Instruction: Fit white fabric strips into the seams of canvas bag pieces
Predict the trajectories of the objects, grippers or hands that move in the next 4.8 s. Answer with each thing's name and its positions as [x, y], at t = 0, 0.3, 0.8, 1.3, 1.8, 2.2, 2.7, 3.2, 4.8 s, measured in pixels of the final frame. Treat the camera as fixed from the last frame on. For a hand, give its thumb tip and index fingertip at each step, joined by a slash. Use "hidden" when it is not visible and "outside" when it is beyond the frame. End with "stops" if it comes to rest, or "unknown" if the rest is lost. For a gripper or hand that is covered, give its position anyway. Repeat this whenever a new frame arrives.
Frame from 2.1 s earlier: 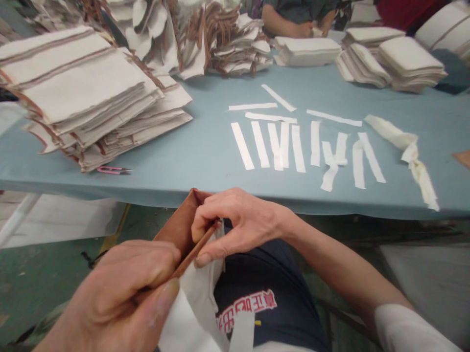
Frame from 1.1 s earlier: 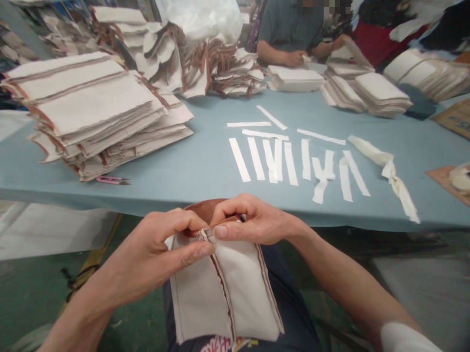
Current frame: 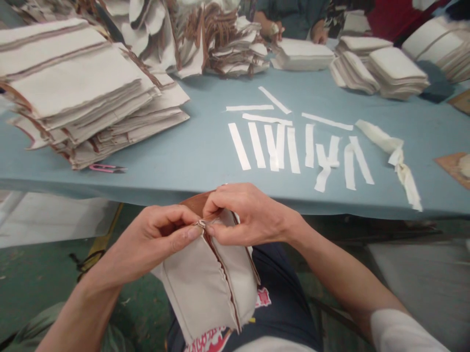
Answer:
cream canvas bag piece with brown lining: [209, 272] [205, 274] [205, 272] [216, 265] stops
left hand: [206, 230]/[203, 240] [202, 232]/[194, 243] [199, 232]/[189, 241] [195, 231]/[190, 244] [198, 231]/[197, 243] [195, 232]/[191, 247] [197, 236]/[189, 247] [196, 224]/[198, 235] [186, 228]/[190, 235]
right hand: [209, 226]/[211, 226] [203, 232]/[205, 229] [205, 228]/[206, 230] [197, 232]/[207, 230] [196, 234]/[205, 230] [206, 229]/[203, 226] [194, 234]/[209, 235] [201, 228]/[207, 227] [205, 224]/[205, 226]

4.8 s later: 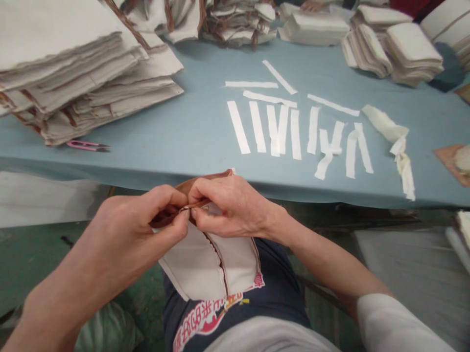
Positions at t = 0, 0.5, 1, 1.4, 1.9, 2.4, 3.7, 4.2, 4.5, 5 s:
cream canvas bag piece with brown lining: [210, 249] [213, 246] [216, 248] [213, 251] [205, 247] [211, 251] [191, 257] [241, 270] [234, 259] [228, 251]
left hand: [178, 212]/[183, 219] [178, 218]/[182, 231] [180, 223]/[197, 220] [174, 225]/[184, 226] [179, 217]/[172, 228] [192, 225]/[180, 245] unknown
right hand: [199, 209]/[200, 210] [197, 209]/[200, 210] [195, 213]/[206, 215] [206, 226]/[205, 222] [202, 219]/[203, 221] [202, 229]/[208, 227] [203, 200]/[217, 204] [206, 261]/[223, 229] [204, 229]/[223, 208] [196, 222]/[215, 206]

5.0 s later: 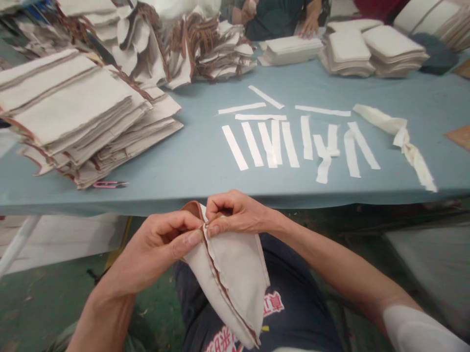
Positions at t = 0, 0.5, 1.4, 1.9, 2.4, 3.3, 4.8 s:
cream canvas bag piece with brown lining: [229, 269] [220, 271] [218, 273] [212, 273] [212, 276] [224, 263] [218, 266]
left hand: [209, 234]/[206, 245] [198, 234]/[189, 244] [184, 235]/[176, 251] [190, 235]/[173, 257] unknown
right hand: [197, 244]/[216, 226] [196, 227]/[200, 228] [190, 221]/[198, 226] [183, 251]/[198, 237] [189, 240]/[193, 240] [207, 244]/[210, 242] [203, 235]/[221, 236]

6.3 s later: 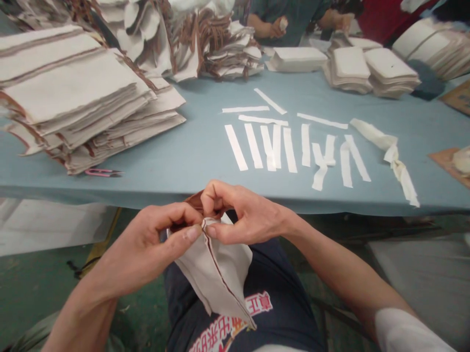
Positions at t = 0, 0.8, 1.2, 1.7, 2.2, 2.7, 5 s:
cream canvas bag piece with brown lining: [213, 259] [211, 258] [206, 263] [200, 269] [200, 275] [201, 267] [198, 230]
white fabric strip: [236, 148] [236, 148] [236, 148] [236, 148] [236, 148] [236, 148] [204, 149]
left hand: [205, 227]/[199, 243] [196, 223]/[202, 235] [185, 230]/[193, 233] [177, 223]/[176, 237] [190, 231]/[175, 247] [187, 225]/[174, 246] [176, 199]/[184, 219]
right hand: [208, 234]/[212, 216] [196, 229]/[205, 223] [187, 234]/[200, 228] [182, 231]/[194, 229] [177, 252]/[197, 239] [189, 222]/[193, 221] [216, 157]/[216, 160]

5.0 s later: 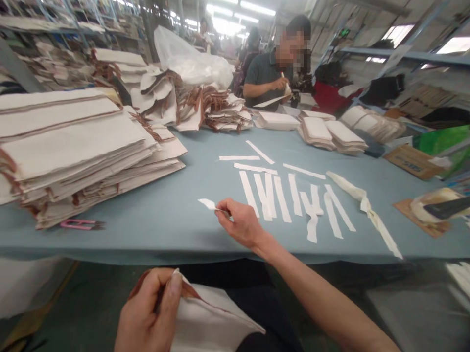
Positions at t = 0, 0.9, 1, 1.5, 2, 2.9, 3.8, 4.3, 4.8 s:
cream canvas bag piece with brown lining: [202, 315] [222, 335] [224, 337] [218, 347] [217, 350] [221, 345] [187, 323] [190, 333] [200, 348]
white fabric strip: [210, 205] [245, 299] [248, 306] [237, 314] [236, 327] [231, 305] [217, 317] outside outside
left hand: [179, 271]/[185, 295] [218, 283]/[209, 298] [222, 287]/[213, 302] [213, 294]/[205, 311] [205, 304]/[197, 317] [214, 291]/[204, 288] [200, 333]/outside [188, 319]/[192, 338] [192, 314]/[192, 343]
right hand: [219, 211]/[218, 212] [234, 296]/[228, 273] [231, 310]/[224, 283] [210, 288]/[207, 290] [216, 282]/[211, 287] [218, 283]/[210, 283] [206, 295]/[207, 301] outside [210, 320]/[224, 329]

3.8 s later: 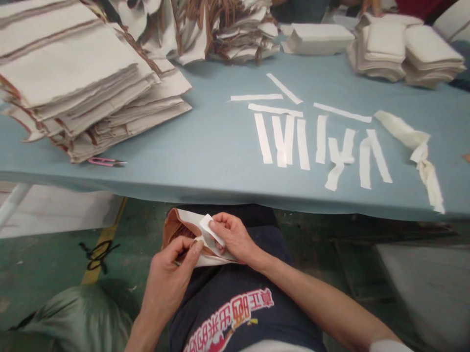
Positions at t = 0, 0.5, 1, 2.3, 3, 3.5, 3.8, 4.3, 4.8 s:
cream canvas bag piece with brown lining: [192, 238] [190, 240] [194, 248] [192, 247] [195, 241] [197, 236] [193, 231] [205, 252] [221, 275]
white fabric strip: [211, 231] [211, 264] [204, 233] [201, 233] [207, 231] [212, 228] [210, 231] [219, 269] [221, 284]
left hand: [202, 244]/[200, 257] [186, 230]/[193, 244] [187, 225]/[193, 247] [186, 227]/[194, 240] [192, 225]/[183, 250] [199, 235]/[200, 240] [191, 239]/[202, 242] [196, 245]/[193, 258] [196, 239]/[207, 253]
right hand: [206, 219]/[211, 227] [199, 259]/[225, 260] [202, 229]/[216, 238] [190, 230]/[209, 240] [191, 226]/[214, 233] [195, 225]/[214, 230] [192, 229]/[216, 235] [192, 242]/[217, 244] [190, 257]/[185, 215]

